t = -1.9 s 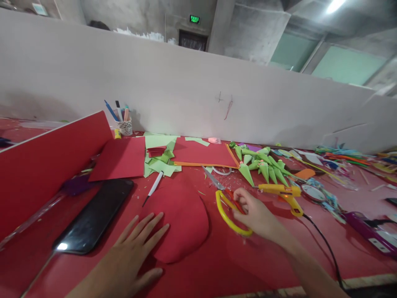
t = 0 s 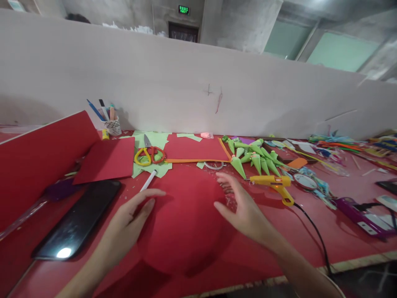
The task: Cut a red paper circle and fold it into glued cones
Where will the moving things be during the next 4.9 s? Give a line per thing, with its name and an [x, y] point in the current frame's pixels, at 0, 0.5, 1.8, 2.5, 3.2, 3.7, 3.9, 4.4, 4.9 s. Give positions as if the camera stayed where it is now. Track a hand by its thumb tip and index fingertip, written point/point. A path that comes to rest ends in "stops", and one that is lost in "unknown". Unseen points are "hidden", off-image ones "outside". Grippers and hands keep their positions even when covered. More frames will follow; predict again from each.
red paper circle: [184, 222] [185, 239] [192, 223] [192, 226] [192, 227] [187, 227] [190, 226] [194, 222] [193, 221]
left hand: [155, 201]/[162, 193] [158, 224]/[166, 204] [164, 227]/[165, 220] [152, 237]/[170, 217] [148, 238]/[170, 216] [156, 246]/[170, 217] [156, 243]/[180, 235] [154, 244]/[178, 239] [152, 240]/[179, 236]
right hand: [219, 203]/[217, 176] [216, 236]/[194, 232] [213, 218]/[213, 216] [214, 221]/[204, 209] [221, 221]/[206, 209] [218, 219]/[206, 209] [218, 220]/[206, 209] [180, 280]/[170, 253] [181, 289]/[174, 246]

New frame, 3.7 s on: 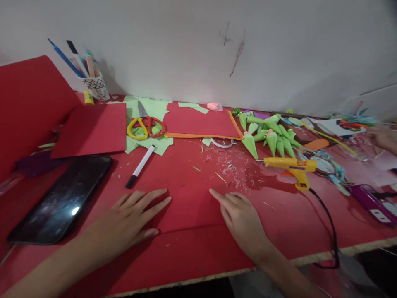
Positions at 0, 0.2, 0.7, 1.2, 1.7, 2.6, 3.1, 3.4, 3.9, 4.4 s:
red paper circle: [189, 209] [192, 208] [197, 204] [196, 204] [197, 205] [188, 207] [189, 208] [189, 209] [189, 208] [187, 211]
left hand: [155, 227]/[171, 199] [155, 224]/[182, 219] [153, 224]/[180, 221] [151, 222]/[181, 220] [150, 220]/[179, 219] [111, 247]/[159, 236] [114, 241]/[156, 240] [109, 237]/[152, 236] [104, 241]/[151, 236] [121, 247]/[156, 239]
right hand: [224, 202]/[210, 190] [224, 203]/[210, 190] [183, 266]/[172, 239] [184, 276]/[176, 231] [220, 245]/[208, 220] [190, 262]/[181, 227] [202, 273]/[200, 229] [223, 260]/[219, 225] [236, 249]/[234, 223] [215, 225]/[207, 195]

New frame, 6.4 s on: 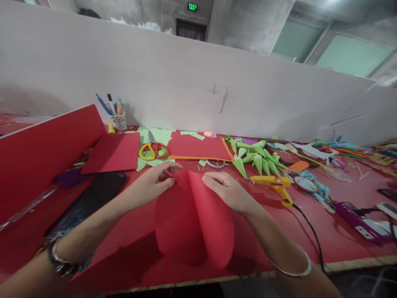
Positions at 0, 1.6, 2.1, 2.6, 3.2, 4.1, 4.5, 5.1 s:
red paper circle: [195, 217] [187, 222] [188, 222] [188, 224] [189, 222] [191, 225] [194, 219] [193, 219]
left hand: [175, 181]/[182, 172] [116, 191]/[110, 174] [178, 205]/[187, 175] [183, 209]/[178, 211] [178, 198]/[185, 186] [179, 199]/[190, 186] [185, 203]/[192, 191] [186, 202]/[191, 189]
right hand: [202, 177]/[213, 191] [190, 184]/[192, 196] [192, 179]/[204, 190] [193, 182]/[203, 191] [200, 194]/[208, 204] [203, 201]/[208, 212] [204, 187]/[209, 196] [205, 199]/[213, 209]

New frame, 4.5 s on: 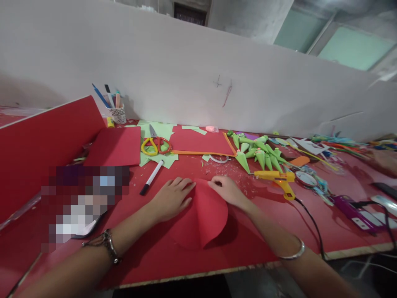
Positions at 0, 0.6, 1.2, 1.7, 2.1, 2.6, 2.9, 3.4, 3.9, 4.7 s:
red paper circle: [200, 214] [199, 214] [202, 212] [204, 212] [205, 211] stops
left hand: [190, 198]/[197, 186] [192, 197]/[195, 184] [195, 207]/[195, 189] [198, 213]/[200, 192] [195, 213]/[202, 193] [199, 203]/[196, 186] [199, 201]/[198, 184] unknown
right hand: [209, 182]/[214, 190] [210, 194]/[219, 203] [215, 197]/[228, 212] [219, 199]/[232, 213] [220, 210]/[231, 224] [221, 209]/[234, 224] [224, 211]/[234, 225] [226, 213]/[238, 228] [227, 209]/[239, 225] [228, 218]/[237, 235]

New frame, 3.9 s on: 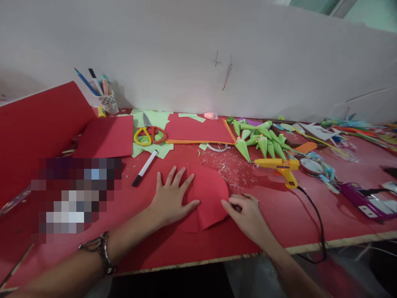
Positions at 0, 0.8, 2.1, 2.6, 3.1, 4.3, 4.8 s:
red paper circle: [201, 199] [201, 199] [203, 199] [201, 200] [203, 201] [212, 194] [186, 184]
left hand: [199, 201]/[193, 175] [201, 212]/[193, 175] [198, 206]/[194, 178] [195, 213]/[192, 179] [196, 216]/[192, 180] [193, 210]/[188, 173] [175, 169]/[172, 177]
right hand: [222, 200]/[234, 215] [223, 209]/[232, 225] [219, 193]/[223, 175] [223, 202]/[226, 182] [226, 206]/[223, 192] [234, 199]/[226, 197] [204, 181]/[196, 178]

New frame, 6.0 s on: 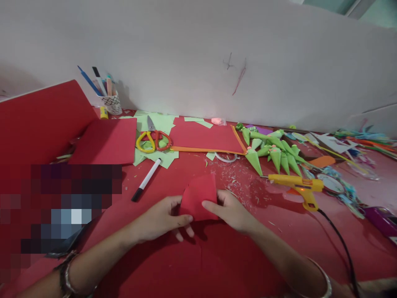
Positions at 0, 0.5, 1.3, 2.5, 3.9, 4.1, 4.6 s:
red paper circle: [200, 199] [196, 204] [196, 205] [190, 210] [200, 220] [203, 231] [197, 217]
left hand: [197, 217]/[201, 214] [197, 213]/[191, 236] [199, 214]/[183, 237] [195, 204]/[192, 216] [188, 199]/[183, 211] [196, 211]/[192, 222] [184, 197]/[177, 210]
right hand: [202, 203]/[197, 201] [199, 209]/[193, 207] [201, 206]/[210, 230] [203, 200]/[209, 213] [207, 203]/[205, 209] [205, 210]/[202, 216] [217, 199]/[215, 204]

